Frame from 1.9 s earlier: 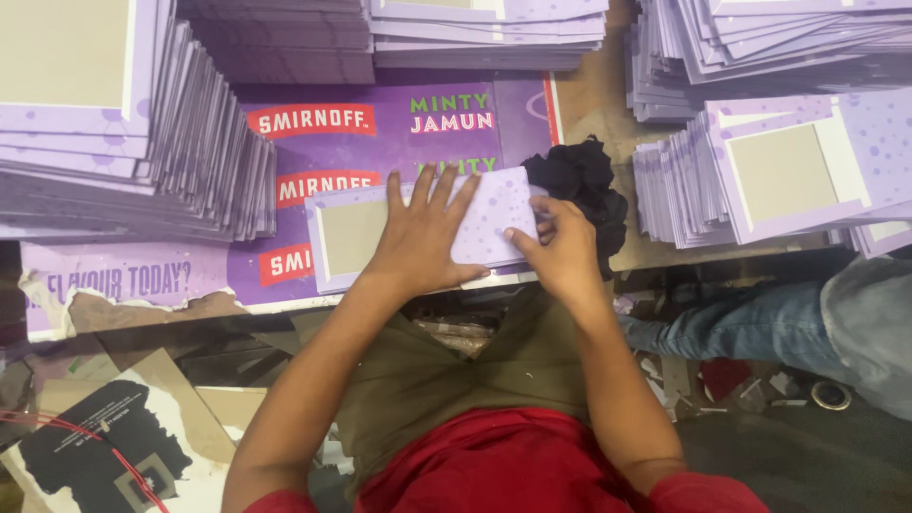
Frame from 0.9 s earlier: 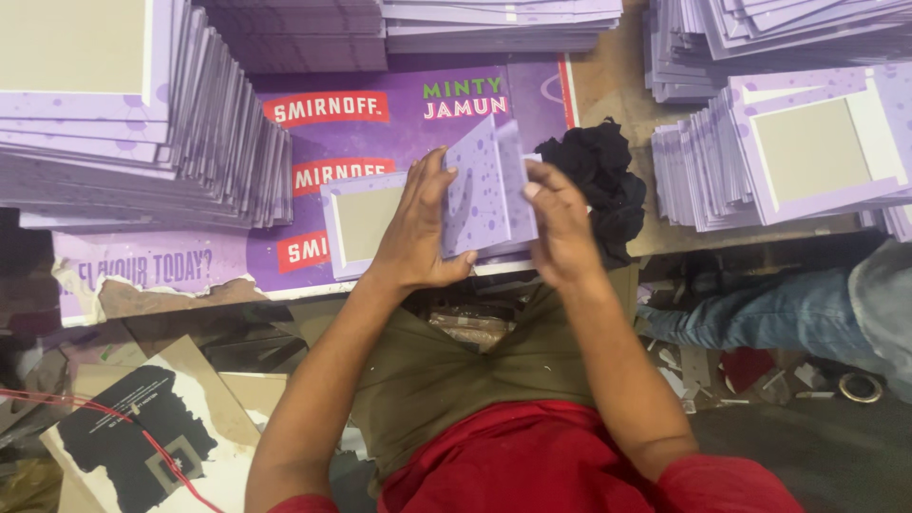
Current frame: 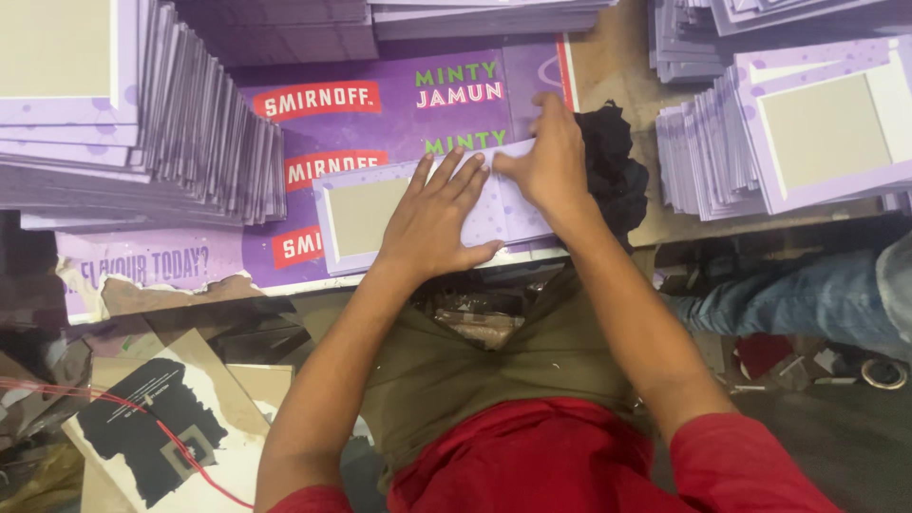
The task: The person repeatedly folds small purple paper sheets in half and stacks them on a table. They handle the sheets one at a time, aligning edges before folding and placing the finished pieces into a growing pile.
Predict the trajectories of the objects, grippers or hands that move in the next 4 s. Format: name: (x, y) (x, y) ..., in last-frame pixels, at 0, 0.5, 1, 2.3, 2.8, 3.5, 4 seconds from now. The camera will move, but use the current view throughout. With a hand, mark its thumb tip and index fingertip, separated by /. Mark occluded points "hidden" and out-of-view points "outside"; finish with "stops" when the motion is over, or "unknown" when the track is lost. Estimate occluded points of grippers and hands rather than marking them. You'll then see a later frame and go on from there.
left hand: (496, 249)/(481, 169) (494, 245)/(482, 168) (497, 246)/(482, 166) (454, 190)/(452, 164) (447, 197)/(410, 127) (454, 215)/(449, 144) (453, 222)/(444, 151)
right hand: (499, 162)/(535, 107) (503, 213)/(552, 148) (503, 207)/(549, 149) (529, 202)/(530, 181) (473, 238)/(473, 173) (492, 226)/(496, 190) (487, 229)/(498, 189)

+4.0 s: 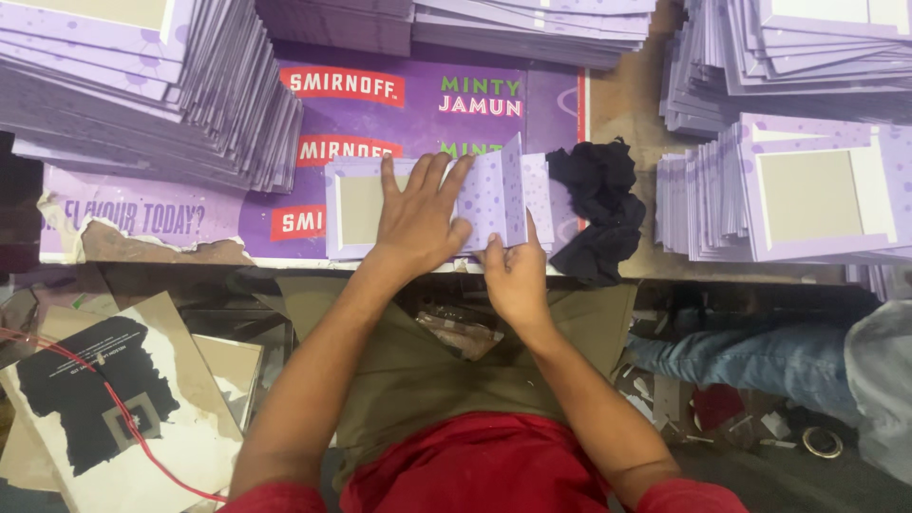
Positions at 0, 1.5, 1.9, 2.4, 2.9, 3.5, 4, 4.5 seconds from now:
purple dotted card cover with grey panel: (442, 205) (443, 197) (421, 191) (434, 204) (531, 148) outside outside outside
black cloth rag: (600, 205) (600, 205) (600, 205) (600, 205) (600, 205) (600, 205) (602, 173) (484, 164)
left hand: (461, 224)/(464, 155) (466, 220)/(462, 182) (458, 225)/(450, 188) (449, 234)/(440, 184) (485, 213)/(508, 180) (519, 10)/outside (506, 120)/(519, 67) (418, 177)/(408, 140)
right hand: (493, 236)/(509, 200) (488, 238)/(489, 223) (427, 260)/(452, 201) (494, 224)/(489, 208) (600, 196)/(589, 177) (639, 53)/(640, 52) (594, 193)/(614, 158) (469, 168)/(482, 146)

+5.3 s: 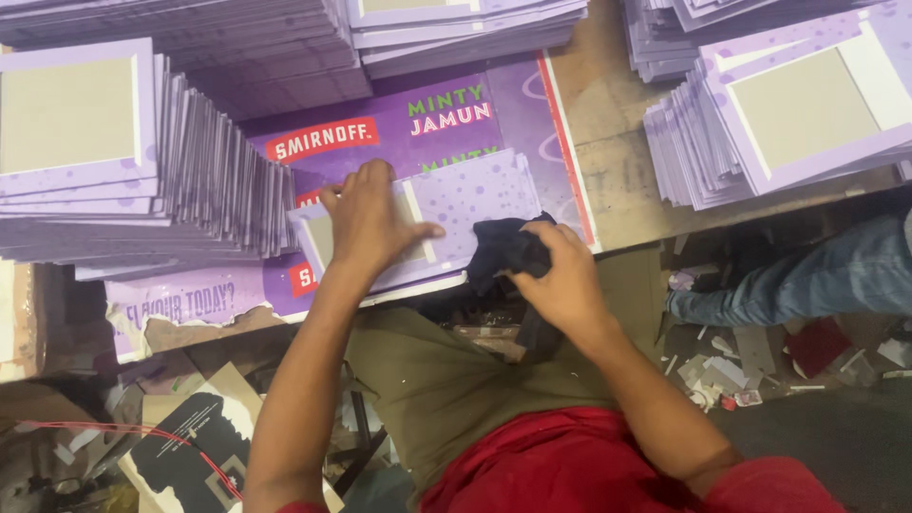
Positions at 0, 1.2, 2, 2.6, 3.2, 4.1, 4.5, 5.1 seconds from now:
purple dotted card cover with grey panel: (420, 219) (430, 209) (429, 227) stops
black cloth rag: (513, 264) (552, 139) (569, 151) stops
left hand: (442, 228)/(395, 179) (410, 293)/(433, 260) (464, 222)/(440, 171) (471, 218)/(447, 171) (487, 244)/(456, 174) stops
right hand: (515, 267)/(528, 227) (551, 155)/(582, 92) (495, 188)/(514, 162) (504, 213)/(531, 156) (496, 204)/(519, 149) (484, 178)/(516, 140) (507, 233)/(532, 173) (510, 237)/(534, 179)

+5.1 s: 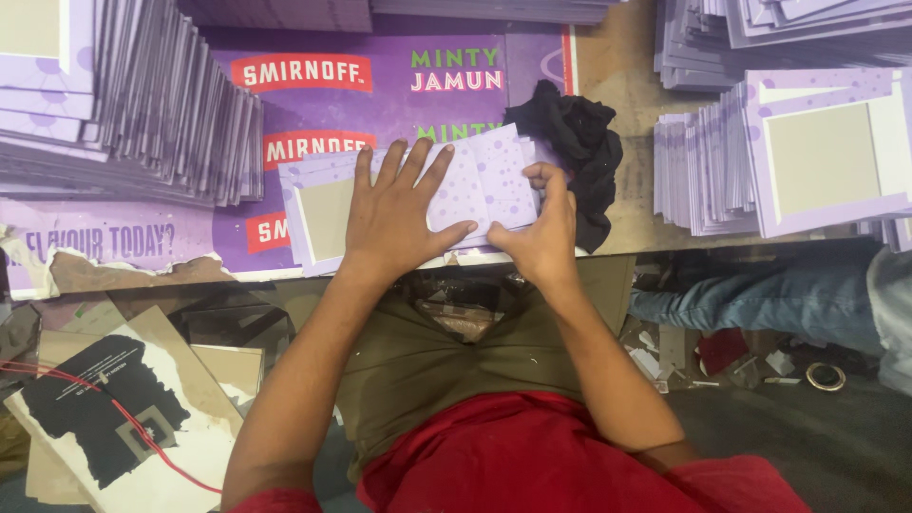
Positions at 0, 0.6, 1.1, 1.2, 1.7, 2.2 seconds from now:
right hand: (493, 226)/(530, 170) (473, 155)/(512, 120) (469, 124)/(509, 118) (478, 152)/(512, 117) (493, 224)/(486, 210) (502, 238)/(498, 225)

